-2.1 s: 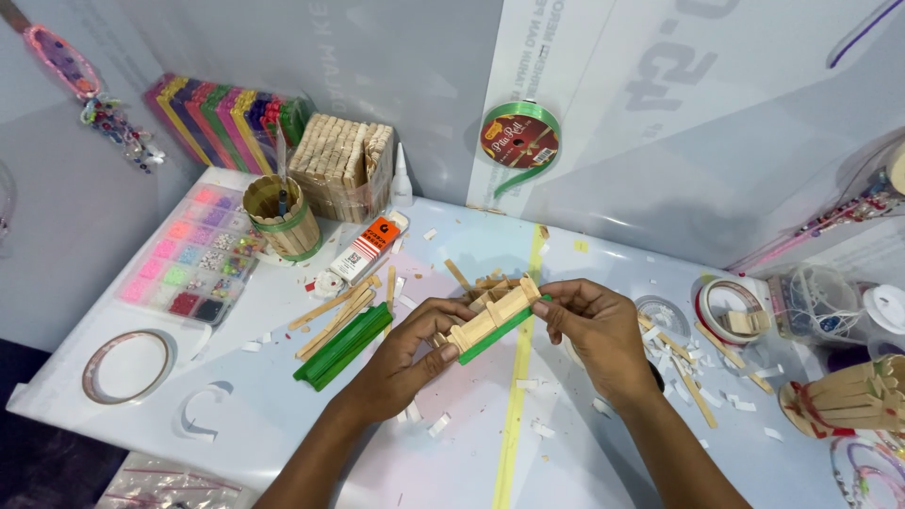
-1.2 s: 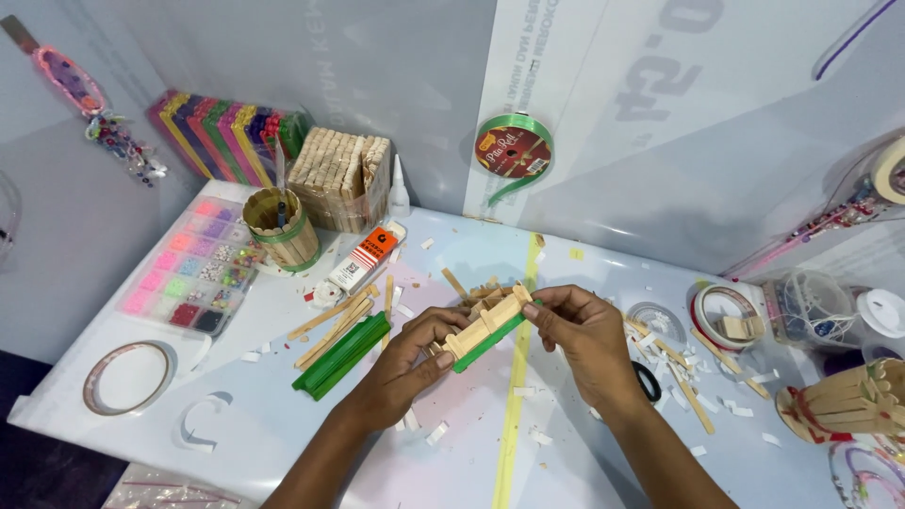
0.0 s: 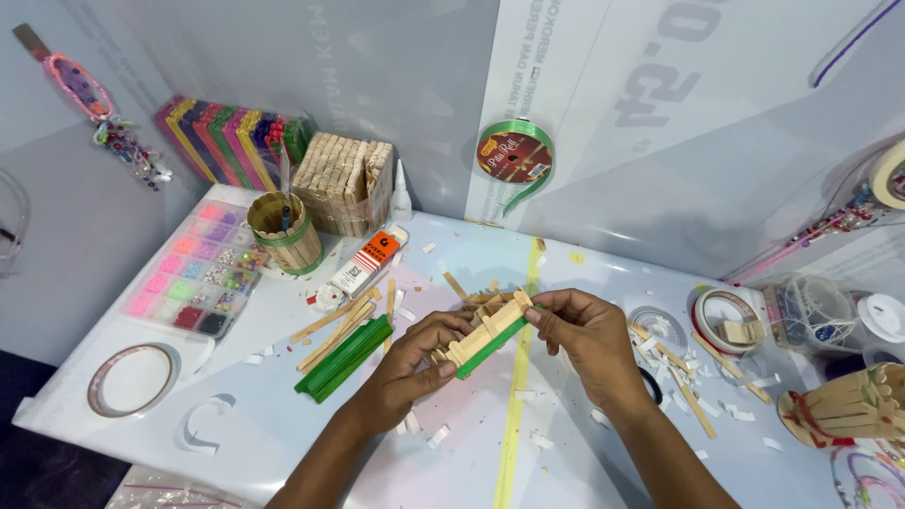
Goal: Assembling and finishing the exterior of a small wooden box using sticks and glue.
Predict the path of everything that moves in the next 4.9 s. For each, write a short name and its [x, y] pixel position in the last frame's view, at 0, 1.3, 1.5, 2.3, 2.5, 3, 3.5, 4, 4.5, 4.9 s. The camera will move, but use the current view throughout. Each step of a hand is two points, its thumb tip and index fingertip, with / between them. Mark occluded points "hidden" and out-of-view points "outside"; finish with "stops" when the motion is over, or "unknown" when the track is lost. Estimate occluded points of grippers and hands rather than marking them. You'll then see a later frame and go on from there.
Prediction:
wooden stick box with compartments: [484, 324] [483, 314] [477, 313] [478, 299] stops
green craft stick: [495, 345] [496, 333] [570, 286] [567, 302] [533, 318] [498, 320] [462, 310] [464, 314] [464, 330] [498, 301]
black-handled scissors: [646, 383] [646, 383] [646, 383] [646, 383] [646, 383] [646, 383] [646, 383] [646, 383] [646, 383] [618, 327]
yellow utility knife: hidden hidden [637, 385] hidden hidden hidden [664, 350] [710, 326] [668, 341] [668, 341]
left hand: [454, 365]/[463, 360] [448, 358]/[450, 352] [449, 362]/[453, 354] [473, 348]/[480, 316] [511, 305]/[522, 287] [504, 283]/[513, 279] [475, 279]/[474, 273] [475, 285]/[476, 272] [484, 298]/[486, 286] [497, 310]/[501, 299]
right hand: [528, 311]/[530, 307] [549, 307]/[541, 309] [625, 283]/[618, 281] [606, 348]/[612, 332] [572, 363]/[577, 348] [575, 360]/[566, 348] [610, 364]/[622, 365] [661, 344]/[668, 355] [645, 370]/[642, 371] [616, 383]/[618, 353]

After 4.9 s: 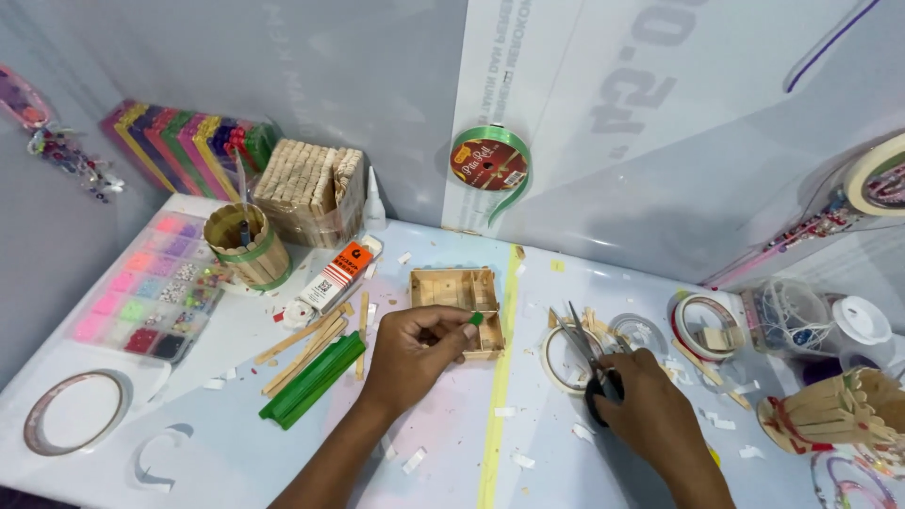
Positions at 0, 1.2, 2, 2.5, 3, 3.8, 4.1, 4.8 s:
green craft stick: [474, 321] [501, 360] [502, 363] [501, 360] [498, 354] [476, 361] [508, 371] [504, 366]
black-handled scissors: [595, 368] [529, 394] [523, 397] [524, 397] [554, 373] [588, 366] stops
left hand: [472, 331]/[477, 319] [496, 368]/[503, 359] [498, 372]/[505, 365] [498, 370]/[501, 364] [499, 360]/[500, 359] [468, 322]/[464, 314] [478, 324]/[467, 328] [422, 308]/[429, 303]
right hand: [598, 400]/[600, 368] [528, 435]/[515, 396] [529, 434]/[513, 389] [525, 431]/[512, 382] [555, 407]/[550, 371] [602, 371]/[596, 362] [500, 419]/[523, 376] [542, 373]/[531, 360]

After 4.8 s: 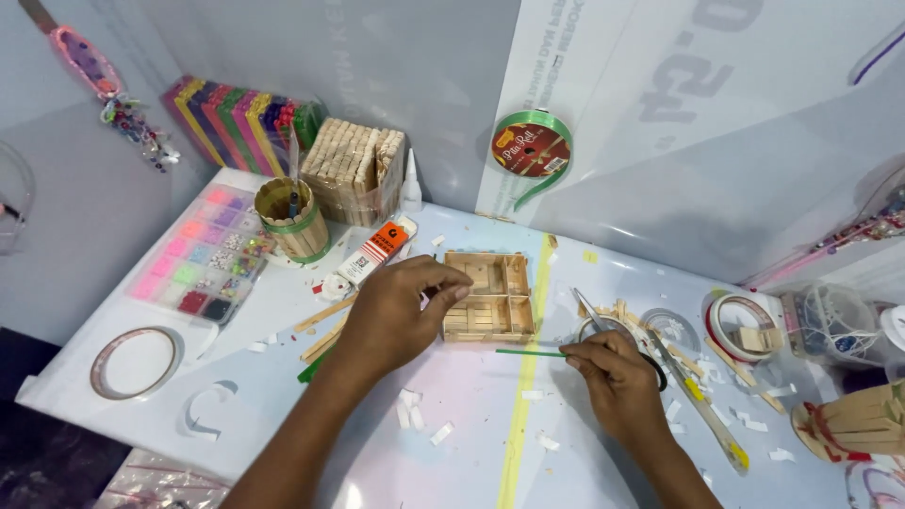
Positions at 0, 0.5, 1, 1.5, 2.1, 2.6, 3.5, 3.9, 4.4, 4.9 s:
green craft stick: [534, 352] [503, 348] [492, 342] [490, 343] [486, 342] [488, 342] [489, 340] [500, 341] [510, 356] [519, 341]
left hand: [461, 288]/[467, 284] [440, 338]/[452, 327] [440, 332]/[448, 331] [442, 339]/[450, 333] [444, 336]/[451, 332] [445, 338]/[451, 333] [443, 337]/[455, 331] [422, 344]/[459, 312] [451, 344]/[473, 347] [456, 347]/[462, 349]
right hand: [573, 361]/[563, 347] [546, 355]/[539, 349] [539, 349]/[536, 347] [540, 347]/[537, 344] [534, 351]/[540, 342] [534, 349]/[539, 338] [540, 342]/[534, 339] [552, 351]/[551, 344] [552, 363]/[547, 354] [578, 349]/[571, 337]

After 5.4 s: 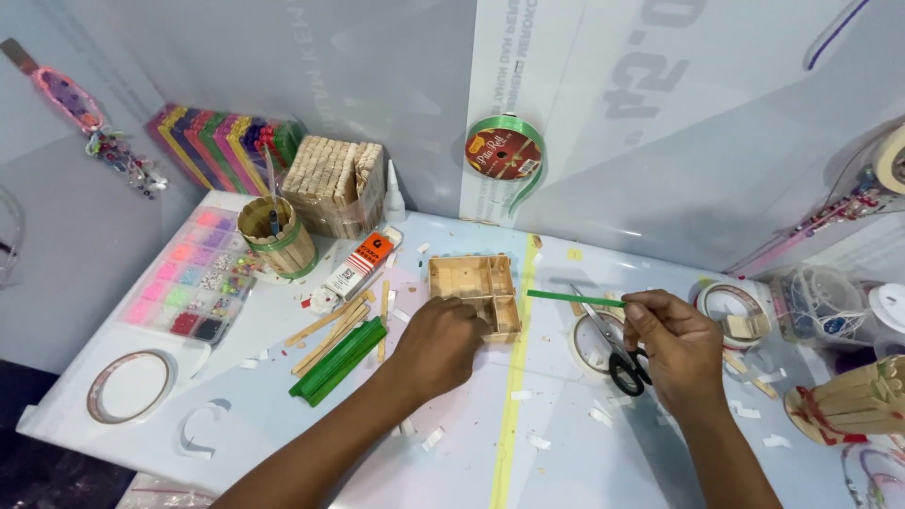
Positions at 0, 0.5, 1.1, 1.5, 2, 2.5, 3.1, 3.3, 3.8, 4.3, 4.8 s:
wooden stick box with compartments: [474, 296] [471, 277] [486, 287] [487, 286] [493, 294] [503, 305] [488, 306] [482, 313] stops
green craft stick: [578, 298] [545, 327] [505, 344] [502, 344] [541, 317] [515, 319] [519, 368] [505, 377] [489, 374] [478, 368] [476, 366]
left hand: [460, 339]/[474, 340] [478, 325]/[467, 313] [480, 348]/[483, 347] [478, 345]/[483, 343] [484, 309]/[481, 270] [489, 317]/[496, 305] [466, 348]/[494, 307] [457, 355]/[486, 315] [413, 354]/[418, 345] [424, 372]/[426, 361] [427, 368]/[430, 354]
right hand: [631, 310]/[624, 303] [590, 315]/[594, 297] [524, 340]/[516, 343] [522, 342]/[514, 339] [590, 278]/[588, 268] [554, 279]/[554, 273] [556, 337]/[553, 327] [549, 365]/[547, 362] [537, 385]/[537, 386] [527, 383]/[525, 382] [524, 380]/[525, 379]

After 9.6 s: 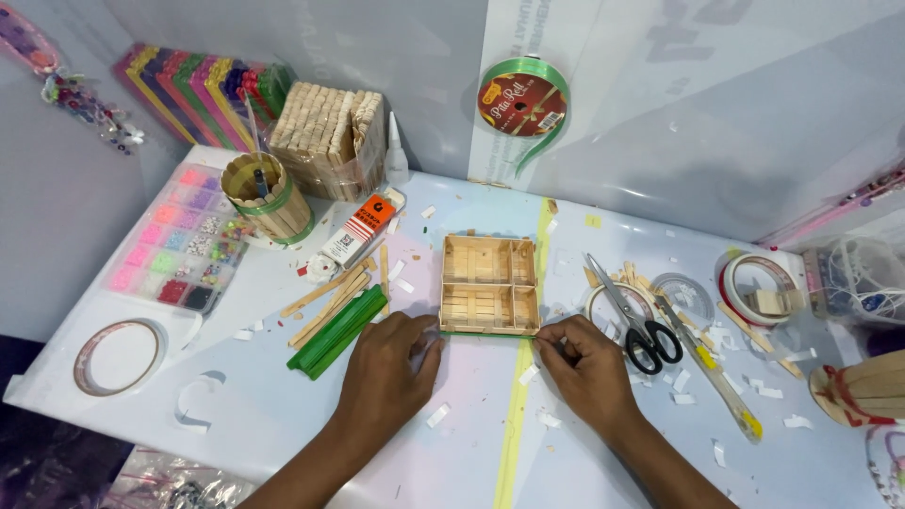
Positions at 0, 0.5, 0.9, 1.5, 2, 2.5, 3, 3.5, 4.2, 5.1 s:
green craft stick: [488, 335] [513, 336] [518, 322] [496, 284] [495, 295] stops
left hand: [438, 344]/[439, 322] [484, 339]/[483, 340] [496, 330]/[497, 328] [508, 282]/[498, 280] [511, 284]/[503, 283] [511, 294]/[504, 289] [510, 295]/[502, 288] [508, 296]/[498, 292] [508, 298]/[483, 302] [509, 298]/[482, 304]
right hand: [541, 344]/[538, 347] [542, 343]/[540, 345] [555, 328]/[554, 313] [477, 366]/[531, 227] [469, 353]/[517, 228] [471, 353]/[516, 237] stops

